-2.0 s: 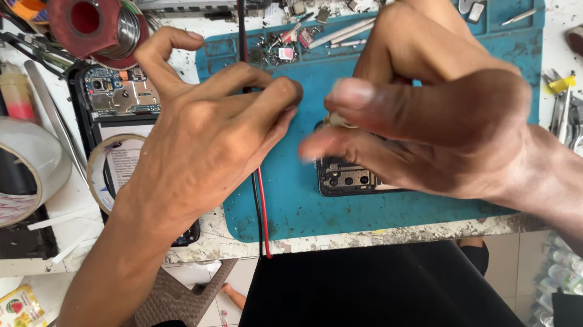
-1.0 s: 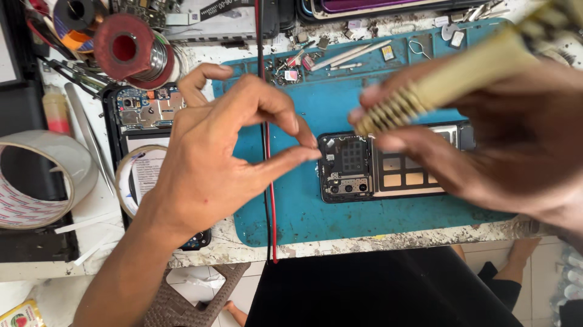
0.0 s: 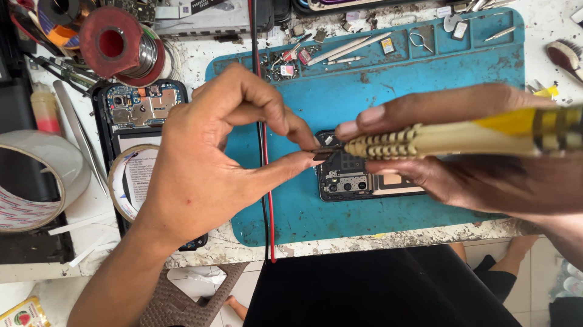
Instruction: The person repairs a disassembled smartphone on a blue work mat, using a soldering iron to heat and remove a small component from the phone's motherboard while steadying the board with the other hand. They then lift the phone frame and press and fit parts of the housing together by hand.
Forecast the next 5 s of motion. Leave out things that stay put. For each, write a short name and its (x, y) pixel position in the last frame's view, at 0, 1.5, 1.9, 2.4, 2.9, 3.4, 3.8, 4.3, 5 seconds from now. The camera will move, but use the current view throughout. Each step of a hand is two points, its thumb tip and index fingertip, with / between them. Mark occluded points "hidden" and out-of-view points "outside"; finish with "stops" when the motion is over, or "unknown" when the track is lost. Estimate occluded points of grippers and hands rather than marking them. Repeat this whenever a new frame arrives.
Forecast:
cream-handled screwdriver: (451, 139) (417, 241) (424, 242) (406, 227) (383, 232) (353, 213) (382, 209) (386, 237) (467, 142)
left hand: (309, 161)/(272, 121) (313, 209)/(325, 141) (311, 209)/(322, 144) (257, 134)/(275, 106) (293, 132)/(298, 134) (297, 126)/(293, 131) (306, 136)/(306, 126) (306, 142)/(308, 122) (323, 184)/(309, 154)
right hand: (414, 165)/(382, 124) (383, 210)/(377, 203) (458, 262)/(391, 216) (392, 260)/(385, 222) (371, 271)/(384, 244) (339, 246)/(332, 213) (378, 215)/(359, 193) (393, 238)/(357, 202) (439, 157)/(436, 130)

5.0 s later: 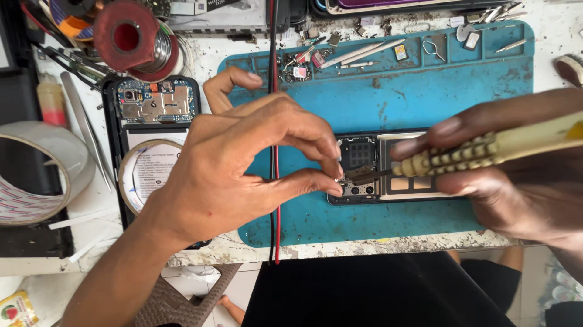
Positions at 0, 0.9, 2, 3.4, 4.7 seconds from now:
cream-handled screwdriver: (483, 151) (457, 183) (445, 134) (445, 148) (446, 129)
left hand: (336, 190)/(324, 160) (331, 171)/(307, 119) (334, 191)/(327, 172) (335, 176)/(323, 172) (332, 189)/(334, 140)
right hand: (454, 165)/(450, 138) (424, 166)/(400, 145) (441, 165)/(435, 129) (410, 159)/(407, 125) (408, 154)/(406, 126)

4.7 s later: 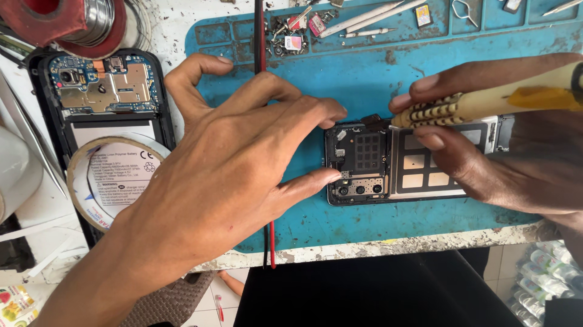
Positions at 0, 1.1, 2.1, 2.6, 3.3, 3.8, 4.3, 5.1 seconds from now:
cream-handled screwdriver: (483, 103) (457, 105) (446, 79) (439, 83) (432, 30) outside (546, 108) (526, 90)
left hand: (332, 183)/(336, 120) (261, 114)/(268, 108) (323, 122)/(302, 105) (325, 151)/(309, 119) (326, 139)/(300, 94) (328, 164)/(317, 122) (324, 160)/(305, 102) (330, 167)/(309, 55)
right hand: (428, 135)/(427, 99) (409, 161)/(410, 101) (391, 143)/outside (390, 133)/outside unknown

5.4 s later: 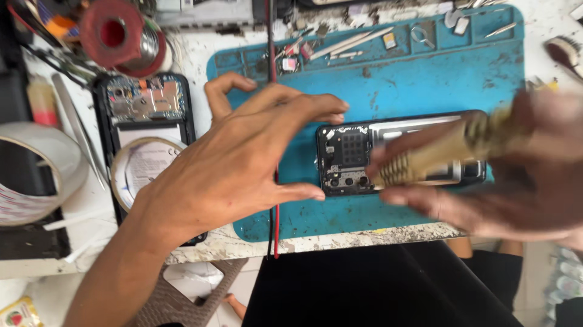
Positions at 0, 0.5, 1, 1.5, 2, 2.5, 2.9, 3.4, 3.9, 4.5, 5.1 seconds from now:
cream-handled screwdriver: (442, 151) (421, 190) (412, 196) (388, 226) (370, 206) (360, 201) (369, 207) (338, 199) (463, 94) outside (567, 88)
left hand: (320, 205)/(336, 106) (319, 205)/(342, 116) (322, 206)/(343, 119) (324, 208)/(346, 114) (336, 256)/(341, 150) (320, 219)/(335, 126) (257, 115)/(258, 90) (277, 98)/(271, 99) (283, 88)/(270, 84) (259, 23)/outside (408, 119)/(386, 71)
right hand: (410, 197)/(382, 156) (462, 166)/(393, 182) (443, 169)/(389, 184) (357, 257)/(323, 198) (370, 239)/(368, 193) (369, 227)/(375, 186) (352, 234)/(360, 195) (339, 219)/(330, 184) (320, 206)/(302, 180) unknown

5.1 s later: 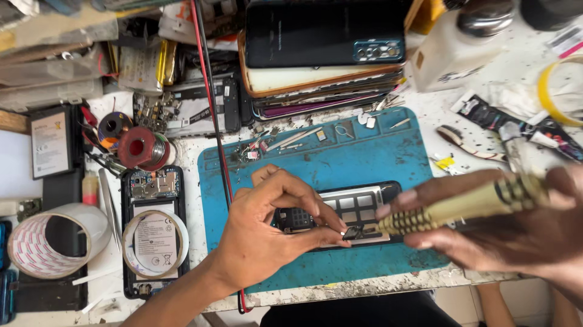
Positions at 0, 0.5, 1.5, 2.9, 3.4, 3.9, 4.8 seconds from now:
cream-handled screwdriver: (455, 208) (469, 253) (480, 149) (449, 292) (412, 262) (452, 255) (440, 266)
opened black smartphone with grid-patterned plate: (346, 211) (346, 211) (356, 227) (353, 259) (334, 255) stops
left hand: (337, 239)/(313, 214) (345, 243)/(322, 222) (361, 271)/(358, 202) outside/(385, 277) (309, 278)/(312, 264) (251, 229)/(244, 219) (237, 223)/(240, 216)
right hand: (433, 237)/(413, 196) (425, 266)/(402, 227) (440, 183)/(449, 152) (458, 314)/(404, 255) (440, 294)/(406, 248) (453, 266)/(425, 249) (431, 303)/(418, 276)

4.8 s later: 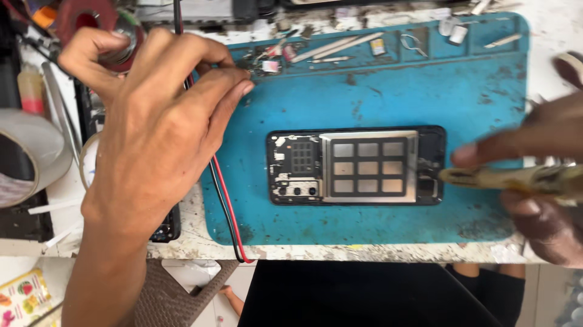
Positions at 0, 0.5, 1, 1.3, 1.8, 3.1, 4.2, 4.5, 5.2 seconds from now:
cream-handled screwdriver: (506, 179) (519, 202) (543, 180) (548, 148) (537, 96) (532, 205) (582, 177) (577, 191) (567, 218)
left hand: (226, 102)/(232, 93) (248, 114)/(250, 109) (253, 115)/(252, 115) (241, 105)/(238, 105) (232, 92)/(206, 93) (383, 208)/(372, 173) (398, 297)/(439, 189) (405, 309)/(445, 196) (404, 315)/(452, 195)
right hand: (479, 224)/(467, 190) (497, 247)/(472, 225) (499, 187)/(483, 182) (538, 134)/(525, 139) (486, 125)/(490, 99) (484, 218)/(450, 176) (522, 195)/(500, 148) (534, 206)/(506, 158) (505, 235)/(494, 188)

